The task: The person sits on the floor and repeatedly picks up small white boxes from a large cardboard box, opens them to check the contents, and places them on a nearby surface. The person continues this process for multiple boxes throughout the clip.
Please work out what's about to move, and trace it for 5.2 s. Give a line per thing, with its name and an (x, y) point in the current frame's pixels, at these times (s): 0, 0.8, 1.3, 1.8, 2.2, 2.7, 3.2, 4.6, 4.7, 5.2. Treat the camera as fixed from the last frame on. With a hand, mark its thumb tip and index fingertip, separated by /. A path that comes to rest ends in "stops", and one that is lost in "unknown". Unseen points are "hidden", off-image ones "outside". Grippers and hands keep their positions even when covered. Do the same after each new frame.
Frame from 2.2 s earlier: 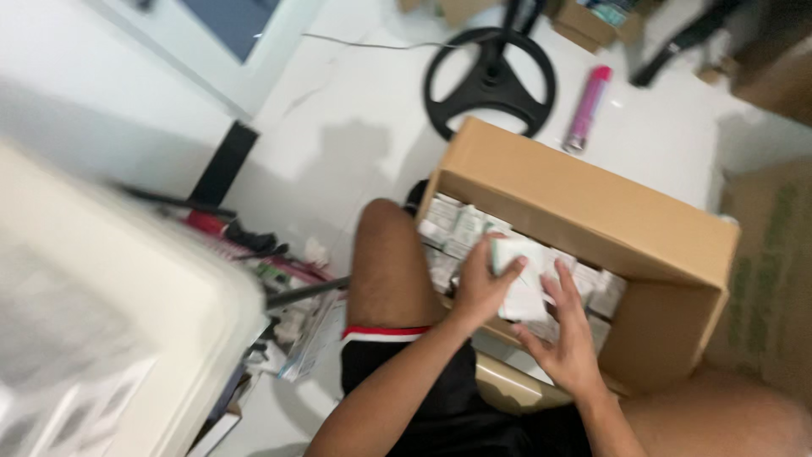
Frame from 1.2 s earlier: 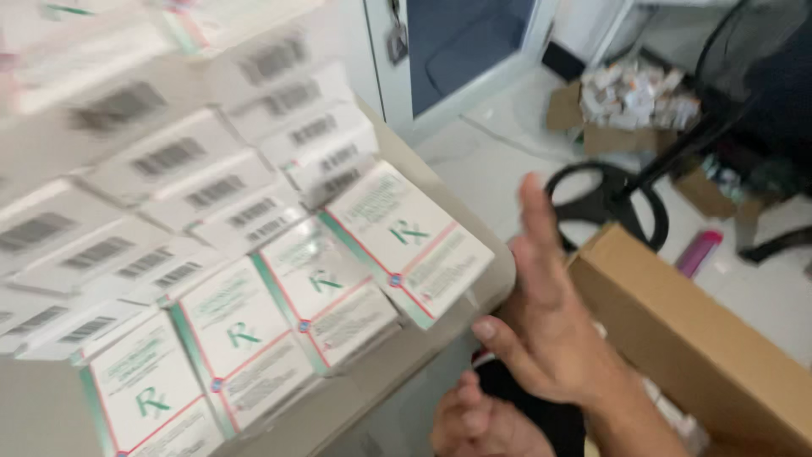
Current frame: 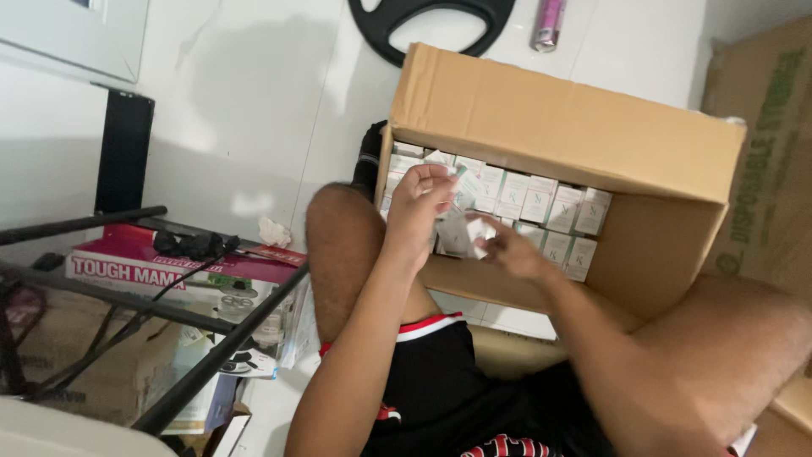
white and green Rx medicine box: (457, 228) (530, 259) (515, 263) (536, 262) (527, 274) (531, 266) (543, 265) (539, 256) (538, 254) (534, 249)
left hand: (452, 182)/(445, 174) (527, 295)/(518, 219) (524, 287)/(538, 250) (543, 300)/(549, 253) (523, 288)/(542, 245) (519, 281)/(551, 242) (525, 286)/(543, 241) (533, 276)/(545, 231) (529, 277)/(543, 228) (529, 272)/(536, 216)
right hand: (473, 241)/(468, 218) (549, 268)/(551, 236) (534, 279)/(542, 240) (557, 257)/(545, 230) (542, 268)/(537, 244) (544, 281)/(554, 238) (559, 272)/(570, 231) (544, 272)/(560, 275) (543, 272)/(551, 274) (558, 249)/(561, 249)

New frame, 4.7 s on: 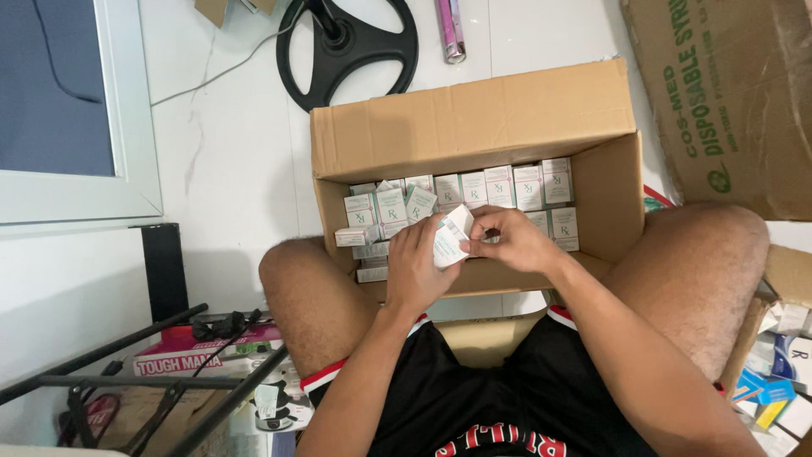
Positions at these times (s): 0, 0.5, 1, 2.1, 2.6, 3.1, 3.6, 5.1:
left hand: (455, 258)/(440, 214) (457, 254)/(435, 206) (458, 259)/(451, 216) (461, 255)/(424, 206) (457, 255)/(425, 206) (455, 253)/(430, 209) (466, 259)/(442, 227) unknown
right hand: (463, 250)/(474, 249) (471, 226)/(478, 225) (474, 223)/(475, 225) (467, 247)/(462, 233) (460, 249)/(461, 227) (466, 239)/(469, 232) (459, 255)/(460, 236) unknown

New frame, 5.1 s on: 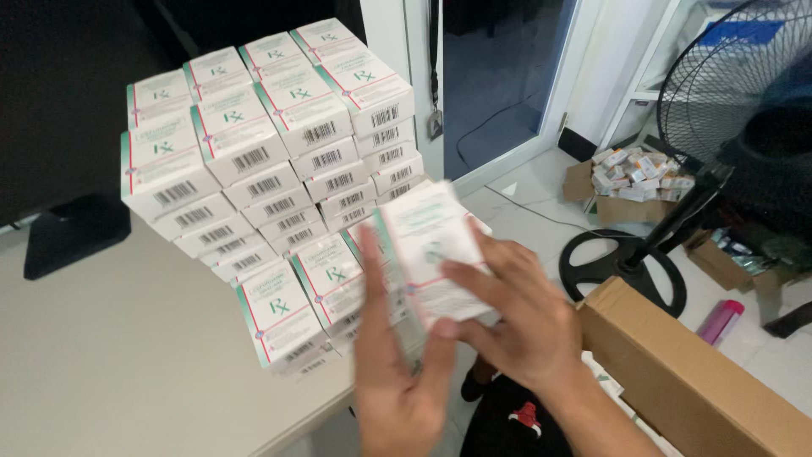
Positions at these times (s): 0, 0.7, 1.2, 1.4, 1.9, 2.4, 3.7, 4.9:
white and green Rx medicine box: (434, 260) (371, 281) hidden hidden hidden hidden hidden hidden
white and green Rx medicine box: hidden hidden hidden hidden hidden (606, 369) (664, 408) (653, 406)
left hand: (451, 318)/(366, 235) (382, 322)/(371, 292) (609, 345)/(600, 317) (603, 354)/(601, 353) (584, 338)/(582, 339) (616, 352)/(606, 343) (656, 431)/(653, 358) (642, 430)/(660, 399)
right hand: (437, 326)/(452, 263) (438, 294)/(430, 254) (626, 361)/(622, 338) (657, 432)/(658, 421) (610, 414)/(631, 408) (597, 390)/(622, 381) (688, 422)/(688, 424) (676, 428)/(666, 406)

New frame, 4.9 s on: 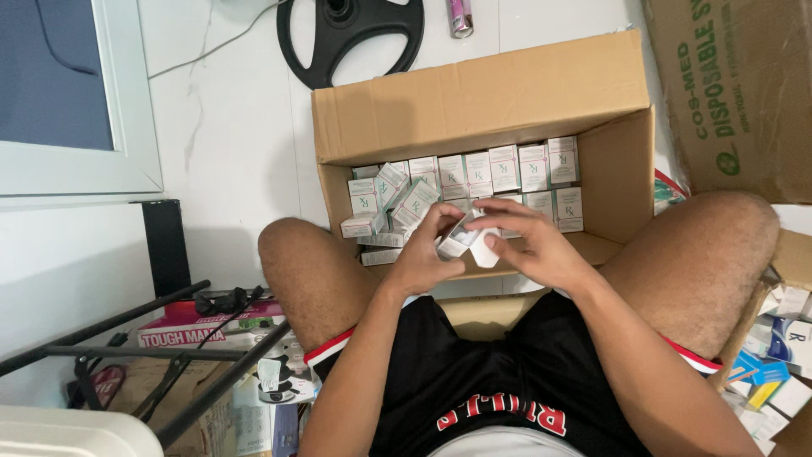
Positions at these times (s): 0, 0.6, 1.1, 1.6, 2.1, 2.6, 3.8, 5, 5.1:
white and green Rx medicine box: (462, 234) (462, 221) (457, 218) (456, 216) (452, 214) (455, 216) (449, 222) (468, 216) (469, 214)
white plastic tray with vials: hidden hidden hidden hidden hidden hidden (476, 220) (503, 207) (504, 203)
left hand: (468, 263)/(464, 214) (452, 240)/(450, 203) (458, 231)/(435, 182) (464, 229)/(444, 178) (469, 231)/(431, 181) (474, 226)/(446, 191) (457, 228)/(446, 190) (476, 240)/(447, 187) (477, 247)/(451, 188)
right hand: (488, 242)/(469, 229) (486, 245)/(480, 229) (482, 237)/(478, 218) (481, 238)/(488, 229) (477, 243)/(480, 223) (481, 232)/(484, 227) (483, 240)/(497, 232) (497, 219)/(492, 201) (496, 219)/(492, 201)

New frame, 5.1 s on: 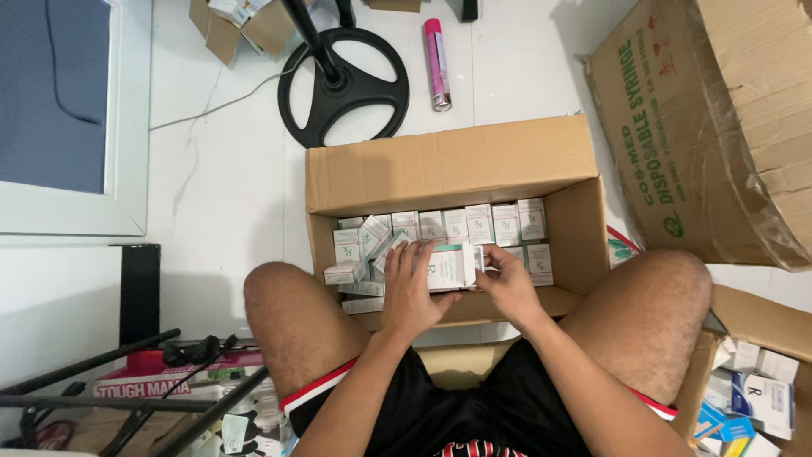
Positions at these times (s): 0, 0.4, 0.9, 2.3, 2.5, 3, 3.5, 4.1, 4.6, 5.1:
white and green Rx medicine box: (447, 268) (447, 270) (450, 273) (437, 273) (435, 271) (440, 273) (437, 271) (427, 281) (425, 270) (403, 195)
white plastic tray with vials: (478, 259) (472, 262) (476, 264) (452, 266) (450, 265) (461, 268) (461, 268) (473, 279) (476, 264) (514, 163)
left hand: (454, 300)/(431, 244) (448, 297)/(435, 247) (449, 300)/(437, 251) (457, 285)/(432, 262) (458, 289)/(427, 262) (456, 294)/(436, 259) (449, 293)/(439, 244) (434, 301)/(446, 257) (436, 293)/(447, 242) (427, 226)/(397, 166)
right hand: (472, 274)/(468, 257) (471, 277)/(467, 258) (471, 280)/(467, 263) (455, 285)/(458, 272) (457, 283)/(462, 276) (467, 276)/(469, 272) (469, 275)/(473, 270) (465, 286)/(474, 260) (460, 261)/(465, 240) (515, 159)/(519, 142)

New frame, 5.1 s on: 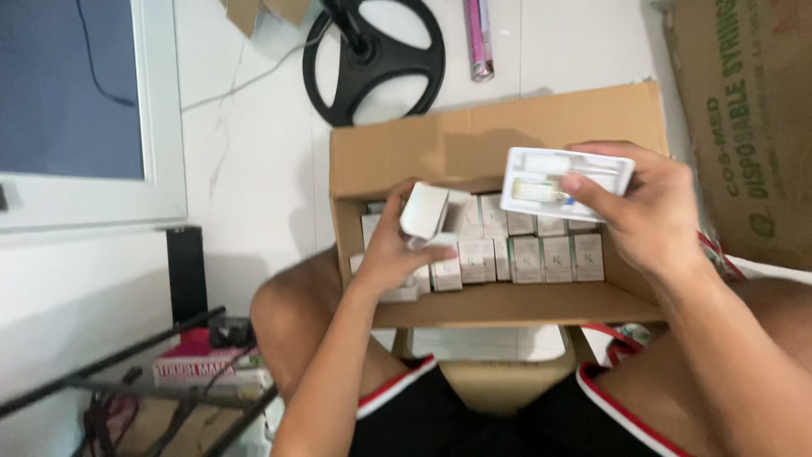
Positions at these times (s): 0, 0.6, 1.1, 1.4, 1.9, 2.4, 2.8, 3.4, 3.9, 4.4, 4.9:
white and green Rx medicine box: (429, 216) (459, 258) (460, 261) (461, 264) (458, 258) (472, 237) (475, 221) (466, 218) (467, 221) (482, 224) (473, 285)
white plastic tray with vials: (566, 184) (544, 234) (504, 270) (504, 276) (505, 276) (511, 244) (502, 226) (502, 224) (509, 223) (496, 224) hidden
left hand: (456, 253)/(424, 180) (448, 305)/(486, 234) (449, 311)/(489, 230) (446, 313)/(491, 236) (451, 308)/(491, 233) (478, 291)/(483, 232) (486, 256)/(459, 208) (476, 239)/(446, 200) (478, 237)/(468, 205) (499, 245)/(457, 206) (479, 302)/(443, 269)
right hand: (566, 181)/(573, 157) (550, 242)/(551, 215) (531, 286)/(508, 260) (527, 296)/(500, 266) (532, 295)/(504, 266) (540, 248)/(516, 226) (523, 239)/(517, 212) (527, 236)/(517, 210) (516, 241)/(513, 216) (500, 241)/(501, 214) (487, 309)/(483, 287)

